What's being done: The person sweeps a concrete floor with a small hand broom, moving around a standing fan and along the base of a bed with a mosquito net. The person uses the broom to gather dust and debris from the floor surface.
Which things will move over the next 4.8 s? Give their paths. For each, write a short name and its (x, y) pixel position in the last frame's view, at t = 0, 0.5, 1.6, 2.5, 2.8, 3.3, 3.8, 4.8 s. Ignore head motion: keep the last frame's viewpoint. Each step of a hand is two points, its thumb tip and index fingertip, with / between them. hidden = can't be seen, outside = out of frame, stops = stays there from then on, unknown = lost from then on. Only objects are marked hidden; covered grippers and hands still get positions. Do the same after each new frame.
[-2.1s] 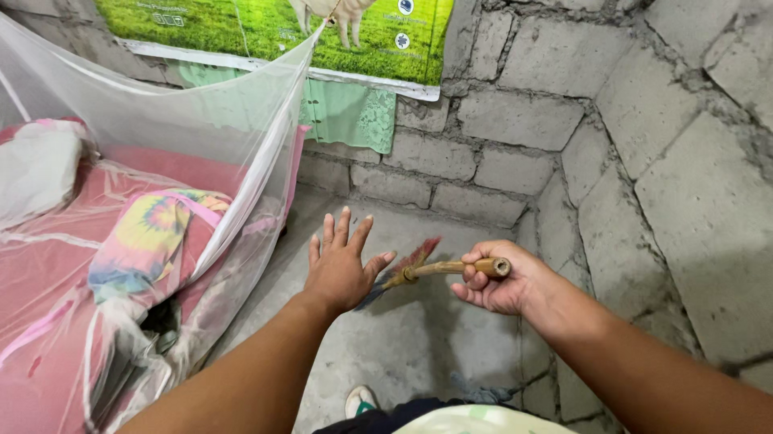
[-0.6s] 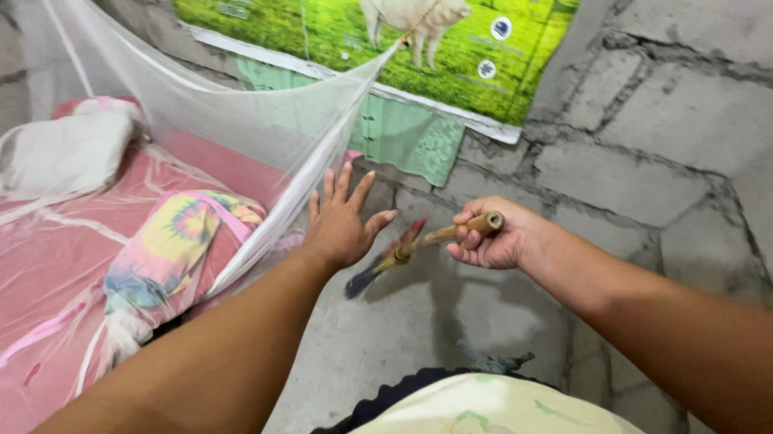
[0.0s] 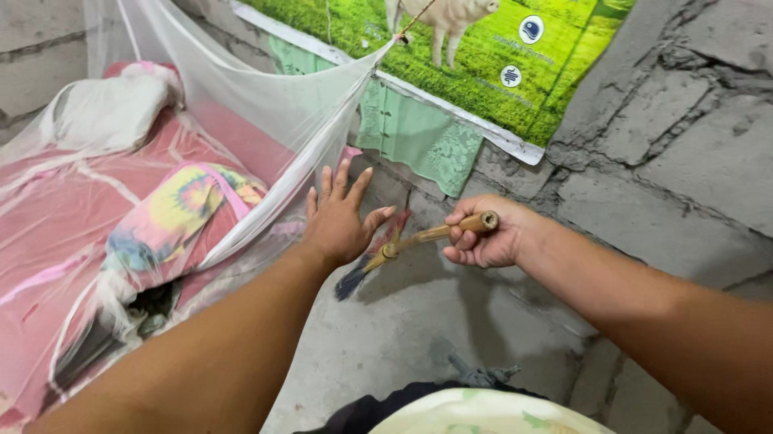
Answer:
small broom with bamboo handle: (408, 242) (418, 228) (400, 191) (406, 169) (399, 157) (385, 144) (395, 186) (397, 177)
left hand: (390, 211)/(367, 169) (391, 211)/(367, 170) (367, 167)/(350, 136) (382, 167)/(355, 141) (385, 170)/(356, 146) (382, 169)/(353, 149) (376, 177)/(347, 157) (373, 174)/(343, 159)
right hand: (452, 220)/(458, 223) (459, 208)/(463, 209) (438, 195)/(440, 194) (443, 173)/(442, 168) (439, 166)/(436, 159) (420, 156)/(416, 147) (428, 180)/(429, 186) (436, 178)/(437, 178)

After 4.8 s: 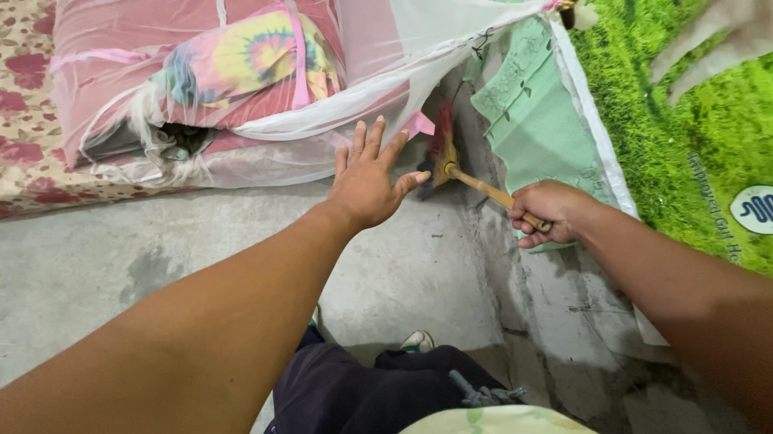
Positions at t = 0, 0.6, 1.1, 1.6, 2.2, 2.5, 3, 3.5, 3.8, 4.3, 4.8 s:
small broom with bamboo handle: (466, 180) (473, 150) (473, 127) (474, 172) (466, 141) (452, 198) (437, 180) (453, 168) (461, 211) (478, 176) (482, 186)
left hand: (423, 178)/(404, 132) (421, 174)/(400, 127) (420, 172)/(399, 128) (417, 177)/(395, 132) (412, 182)/(390, 139) (413, 184)/(391, 139) (410, 185)/(389, 141) (418, 185)/(397, 139) (419, 185)/(401, 139) (421, 184)/(402, 137) (423, 184)/(407, 133)
right hand: (511, 211)/(512, 213) (522, 192)/(519, 188) (517, 176)/(518, 158) (526, 185)/(516, 185) (513, 187)/(509, 176) (525, 210)/(516, 212) (479, 212)/(476, 213) (514, 211)/(506, 198) (529, 236)/(514, 230) (529, 225)/(525, 208) (570, 222)/(555, 202)

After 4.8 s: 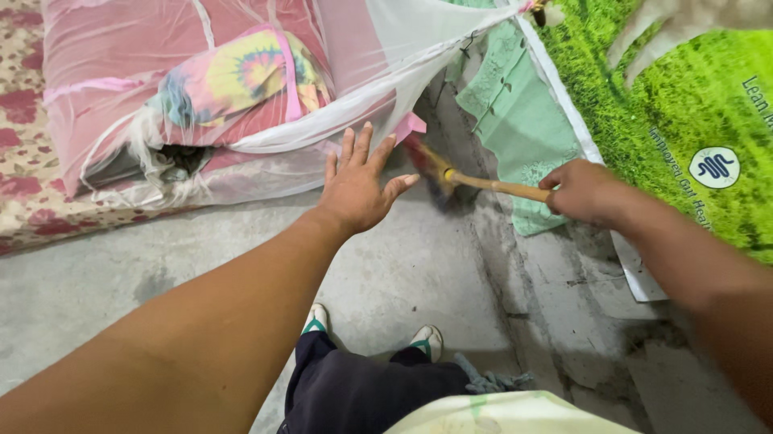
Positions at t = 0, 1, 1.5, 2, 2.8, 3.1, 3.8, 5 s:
small broom with bamboo handle: (469, 181) (471, 236) (480, 209) (466, 212) (480, 234) (477, 216) (469, 224) (431, 246)
right hand: (555, 207)/(540, 189) (536, 262)/(525, 253) (548, 268)/(535, 250) (544, 274)/(530, 255) (552, 277)/(540, 269) (566, 265)/(553, 247) (565, 269)/(554, 248) (526, 271)/(514, 261)

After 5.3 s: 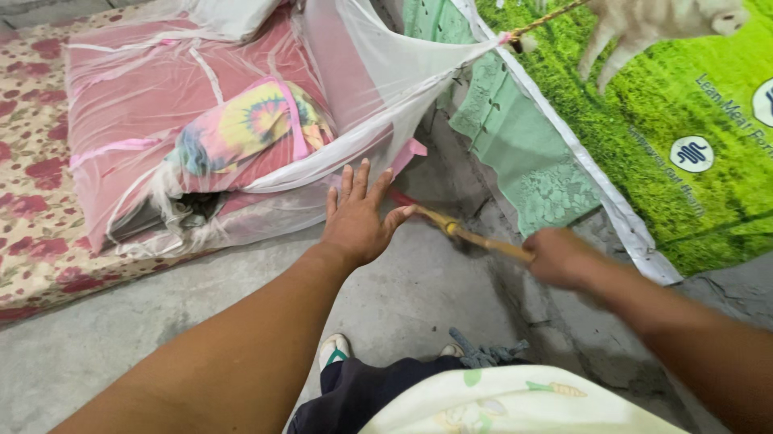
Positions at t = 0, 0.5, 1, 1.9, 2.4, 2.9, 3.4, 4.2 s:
small broom with bamboo handle: (466, 235) (445, 256) (430, 275) (408, 284) (437, 233) (406, 256) (448, 206) (369, 243)
left hand: (411, 212)/(388, 170) (402, 213)/(380, 172) (392, 216)/(371, 176) (379, 212)/(360, 174) (371, 210)/(352, 172) (361, 206)/(343, 169) (353, 208)/(334, 171) (343, 210)/(323, 175)
right hand: (535, 265)/(525, 255) (554, 268)/(535, 256) (499, 283)/(484, 275) (476, 289)/(462, 283) (488, 245)/(483, 241) (495, 255)/(479, 250) (473, 228)/(474, 226) (404, 247)/(400, 249)

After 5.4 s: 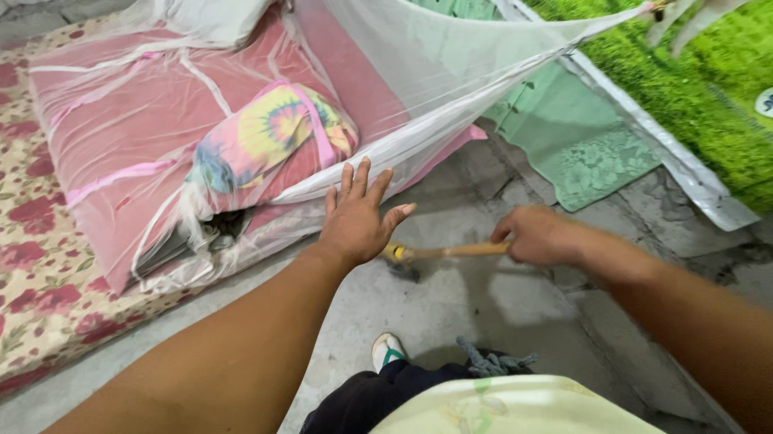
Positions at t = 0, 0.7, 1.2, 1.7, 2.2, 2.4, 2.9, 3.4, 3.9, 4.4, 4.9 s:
small broom with bamboo handle: (419, 253) (455, 300) (502, 266) (498, 287) (521, 324) (500, 317) (542, 311) (529, 248) (535, 279) (576, 310) (544, 250)
left hand: (409, 210)/(388, 169) (427, 217)/(406, 172) (466, 231)/(443, 181) (488, 247)/(461, 196) (496, 257)/(470, 205) stops
right hand: (518, 252)/(495, 243) (557, 307)/(533, 298) (572, 309)/(558, 300) (625, 310)/(596, 292) (612, 341)/(588, 332) (626, 332)/(597, 313) (629, 330)/(608, 316) (626, 277)/(603, 261) (651, 290)/(626, 270) (657, 314)/(642, 311) (650, 284)/(626, 266)

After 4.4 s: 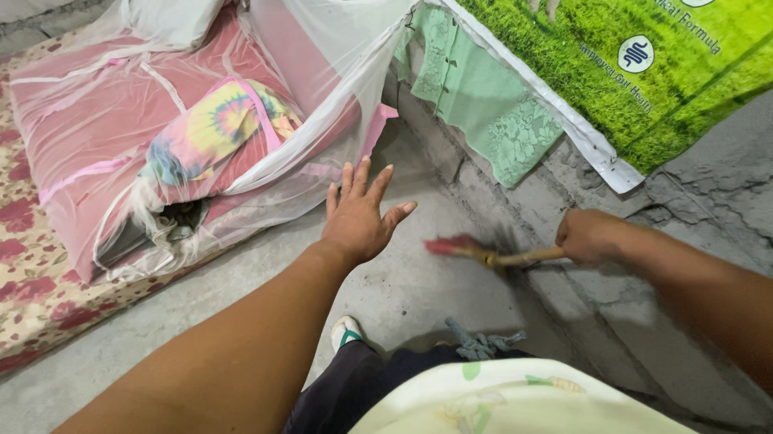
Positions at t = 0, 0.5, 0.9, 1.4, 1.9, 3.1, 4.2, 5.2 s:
small broom with bamboo handle: (504, 260) (468, 207) (502, 267) (485, 215) (459, 244) (466, 242) (463, 265) (446, 276)
left hand: (411, 208)/(388, 168) (413, 208)/(391, 166) (412, 207)/(391, 167) (410, 208)/(388, 167) (411, 209)/(388, 168) (411, 210)/(387, 169) (420, 214)/(392, 174) (425, 222)/(397, 181)
right hand: (569, 253)/(560, 255) (557, 225)/(540, 213) (585, 255)/(565, 248) (547, 237)/(546, 234) (567, 239)/(548, 229) (527, 264)/(520, 260) (541, 260)/(528, 253) (528, 268)/(512, 260)

